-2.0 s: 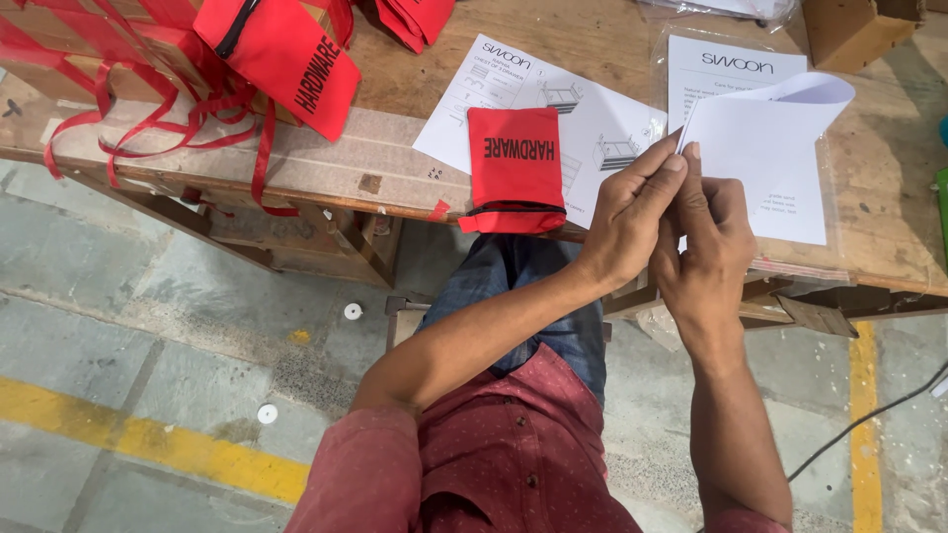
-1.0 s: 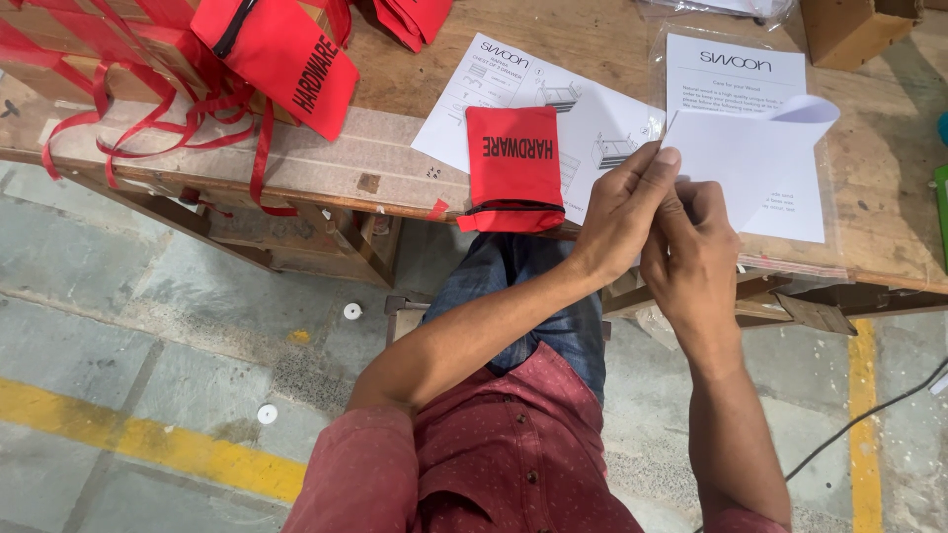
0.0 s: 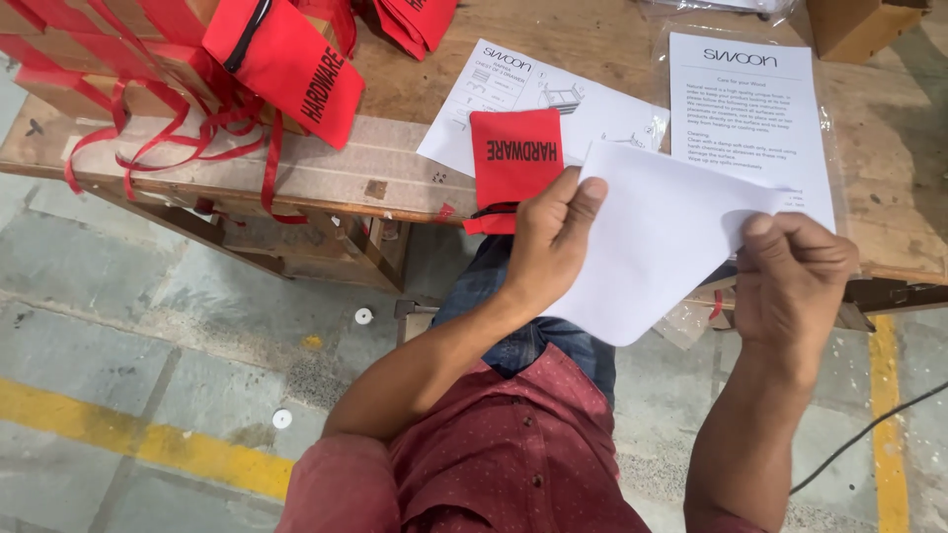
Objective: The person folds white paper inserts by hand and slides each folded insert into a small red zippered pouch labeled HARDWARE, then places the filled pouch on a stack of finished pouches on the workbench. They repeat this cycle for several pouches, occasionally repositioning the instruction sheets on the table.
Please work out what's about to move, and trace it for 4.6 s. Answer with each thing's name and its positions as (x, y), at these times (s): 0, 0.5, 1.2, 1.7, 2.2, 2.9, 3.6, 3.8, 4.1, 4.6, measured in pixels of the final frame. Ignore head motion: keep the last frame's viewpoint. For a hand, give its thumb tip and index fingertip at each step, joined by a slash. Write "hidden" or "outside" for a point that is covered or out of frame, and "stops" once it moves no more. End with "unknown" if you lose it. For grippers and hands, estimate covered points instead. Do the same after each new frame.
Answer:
folded white paper insert: (659, 230) (582, 349) (508, 250) (544, 283) (600, 303) (597, 277) (572, 308) (566, 305) (571, 303) (584, 290)
left hand: (601, 187)/(602, 199) (619, 281)/(633, 271) (512, 287)/(520, 268) (490, 280)/(490, 268) (501, 310)/(513, 314) (533, 288)/(535, 269) (551, 308)/(560, 270) (545, 314)/(558, 264) (546, 324)/(567, 267) (548, 310)/(566, 266)
right hand: (761, 221)/(753, 220) (615, 292)/(621, 274) (630, 319)/(630, 294) unknown

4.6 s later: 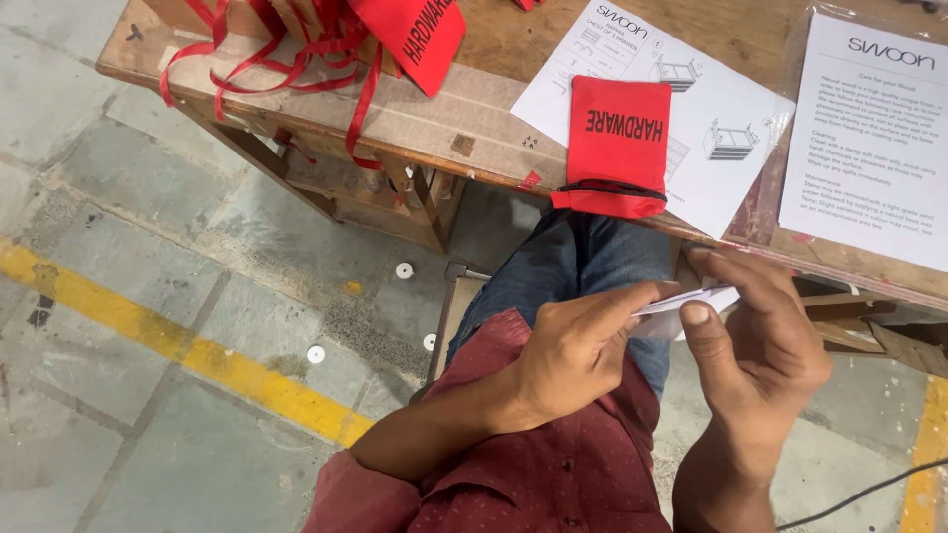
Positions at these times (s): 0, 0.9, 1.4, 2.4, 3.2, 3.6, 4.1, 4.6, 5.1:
folded white paper insert: (675, 308) (674, 296) (693, 308) (705, 347) (710, 350) (688, 352) (704, 362) (693, 364) (717, 264)
left hand: (622, 317)/(660, 278) (649, 310)/(668, 287) (646, 319)/(654, 289) (667, 362)/(681, 331) (666, 348)/(671, 326) (654, 331)/(654, 313) (664, 363)/(667, 345) (644, 356)/(654, 348) (652, 305)/(657, 304)
right hand: (690, 301)/(717, 258) (703, 306)/(704, 297) (758, 315)/(762, 295) (774, 317)/(750, 305) (784, 321)/(764, 311) (772, 316)/(764, 309) (737, 353)/(741, 330) (740, 343)/(756, 341) (710, 340)/(722, 292)

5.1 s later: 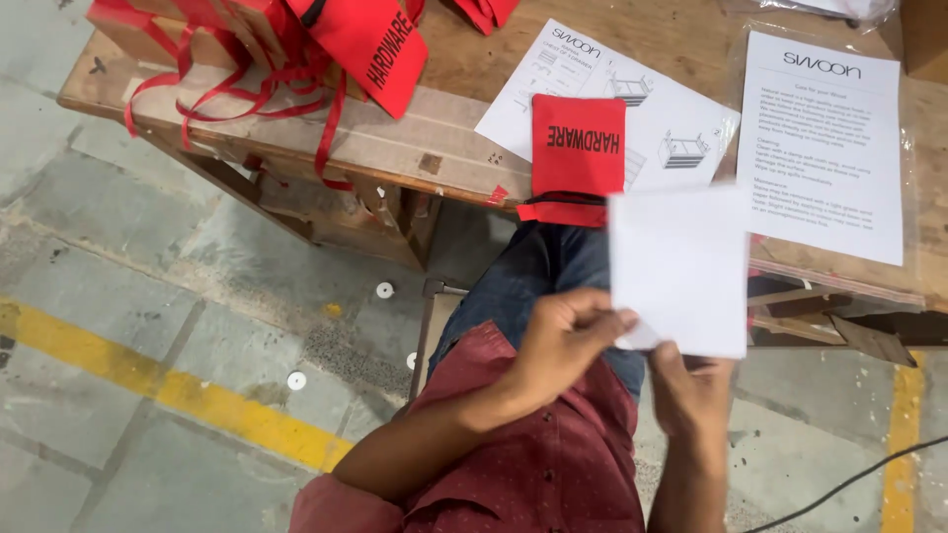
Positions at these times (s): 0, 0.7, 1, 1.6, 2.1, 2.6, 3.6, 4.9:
folded white paper insert: (678, 269) (622, 277) (632, 254) (647, 237) (653, 229) (659, 229) (652, 241) (639, 248)
red HARDWARE zippered pouch: (576, 157) (583, 156) (589, 153) (594, 146) (595, 147) (599, 152) (603, 152) (597, 164)
left hand: (621, 312)/(626, 310) (574, 193)/(568, 192) (568, 198)/(573, 200) (570, 197)/(594, 193) (567, 201)/(597, 190) (582, 206)/(604, 194) (603, 214)/(624, 190) (568, 232)/(552, 190)
right hand: (678, 342)/(687, 295) (641, 307)/(634, 297) (646, 277)/(638, 276) (656, 254)/(642, 251) (666, 252)/(654, 240) (673, 250)/(659, 239) (644, 250)/(633, 234) (640, 252)/(629, 244)

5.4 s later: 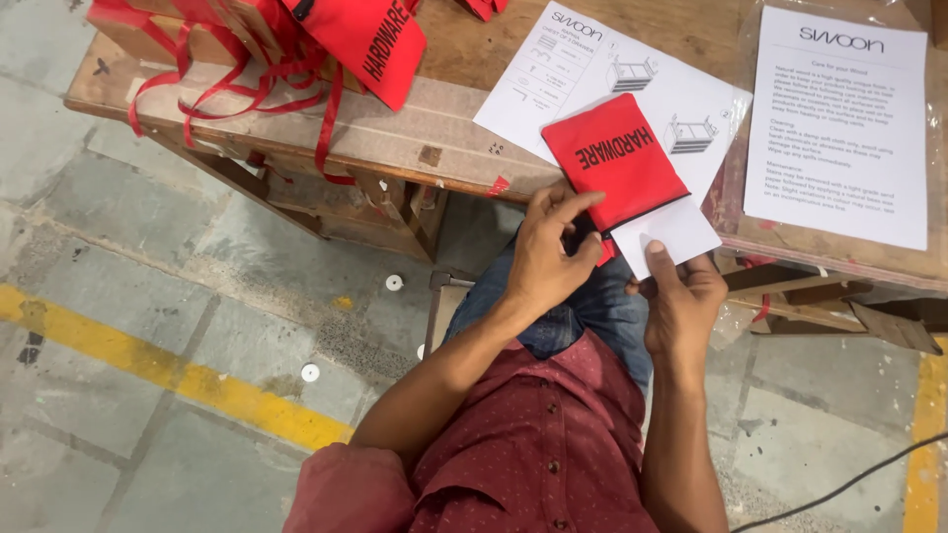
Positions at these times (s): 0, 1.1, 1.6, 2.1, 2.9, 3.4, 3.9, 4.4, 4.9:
folded white paper insert: (667, 234) (659, 196) hidden hidden hidden hidden hidden hidden hidden
red HARDWARE zippered pouch: (615, 166) (617, 149) (609, 150) (610, 153) (587, 106) (456, 69) (392, 53) (388, 44) (388, 44)
white assembly diagram sheet: (637, 96) (637, 96) (637, 96) (637, 96) (637, 96) (637, 96) (637, 96) (637, 96) (620, 106)
left hand: (600, 238)/(602, 192) (639, 201)/(657, 189) (618, 172)/(635, 151) (624, 213)/(628, 205) (558, 95)/(509, 39) (417, 48)/(426, 47) (391, 65)/(323, 39) (528, 150)/(528, 117) (532, 154)/(531, 130)
right hand: (658, 243)/(654, 239) (637, 203)/(635, 223) (635, 208)/(640, 198) (671, 195)/(676, 191) (581, 155)/(587, 149) (479, 200)/(477, 157) (536, 193)/(538, 174) (650, 242)/(666, 181) (685, 204)/(684, 182)

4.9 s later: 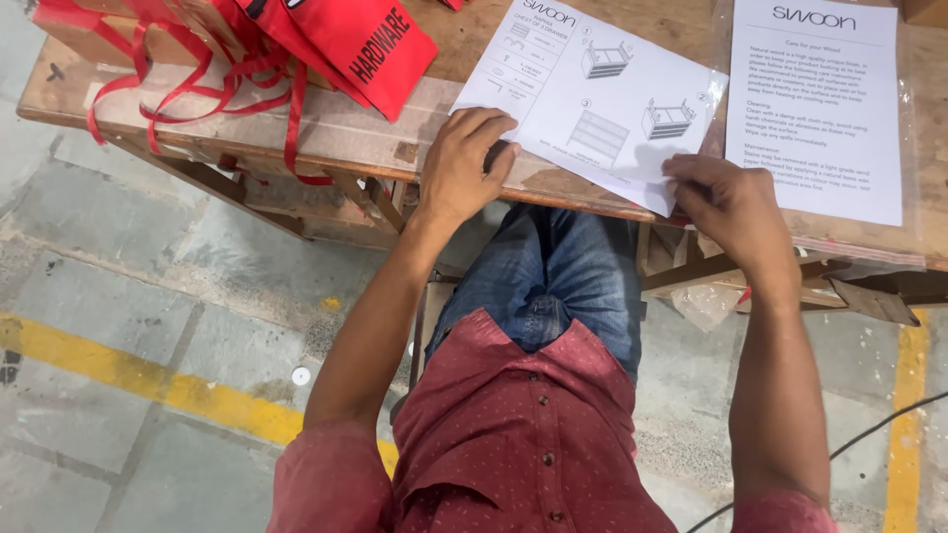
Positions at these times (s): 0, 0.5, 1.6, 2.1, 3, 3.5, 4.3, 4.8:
white assembly diagram sheet: (595, 101) (601, 96) (632, 52) (530, 33) (601, 98) (602, 100) (686, 10) (689, 20)
white care instruction text sheet: (815, 104) (822, 97) (827, 100) (769, 73) (656, 182) (669, 167) hidden hidden
left hand: (515, 148)/(514, 123) (593, 133)/(607, 118) (576, 99)/(571, 66) (542, 103)/(534, 53) (619, 207)/(614, 173) (607, 177)/(624, 158) outside (557, 8)/outside
right hand: (673, 192)/(670, 170) (746, 162)/(765, 154) (799, 173)/(809, 156) (684, 165)/(663, 143) (668, 209)/(677, 187) (786, 148)/(766, 149) (761, 90)/(786, 60) (766, 71)/(782, 45)

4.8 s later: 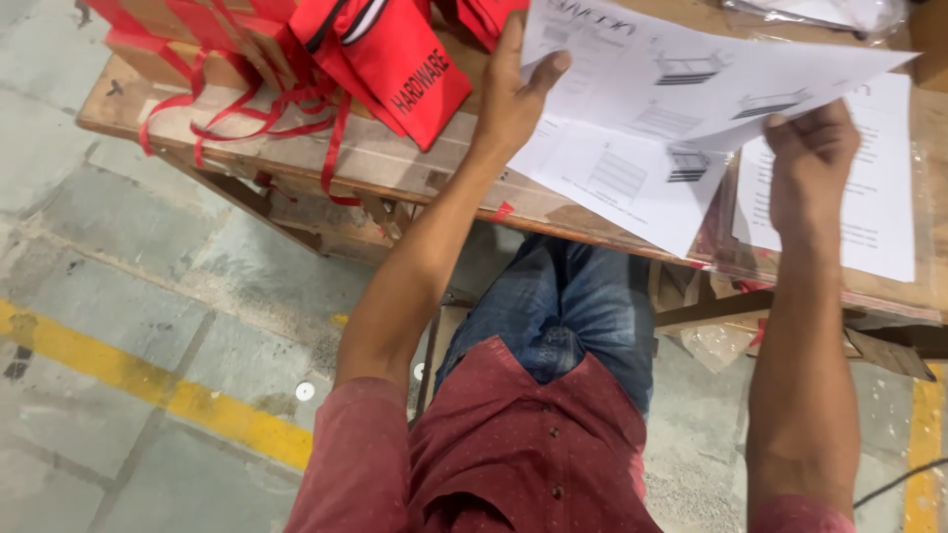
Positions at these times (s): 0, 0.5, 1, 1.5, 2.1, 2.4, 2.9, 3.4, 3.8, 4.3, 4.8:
white assembly diagram sheet: (689, 77) (646, 167) (611, 56) (672, 59) (676, 82) (680, 87) (672, 116) (642, 201) (638, 206) (609, 265) (592, 222)
left hand: (568, 58)/(548, 19) (652, 111)/(625, 61) (521, 53)/(492, 18) (534, 57)/(521, 36) (606, 131)/(626, 87) (609, 134)/(636, 100) (600, 119)/(612, 144) (589, 136)/(583, 119) (588, 132)/(579, 111) (652, 211)/(669, 169) (521, 167)/(508, 170)

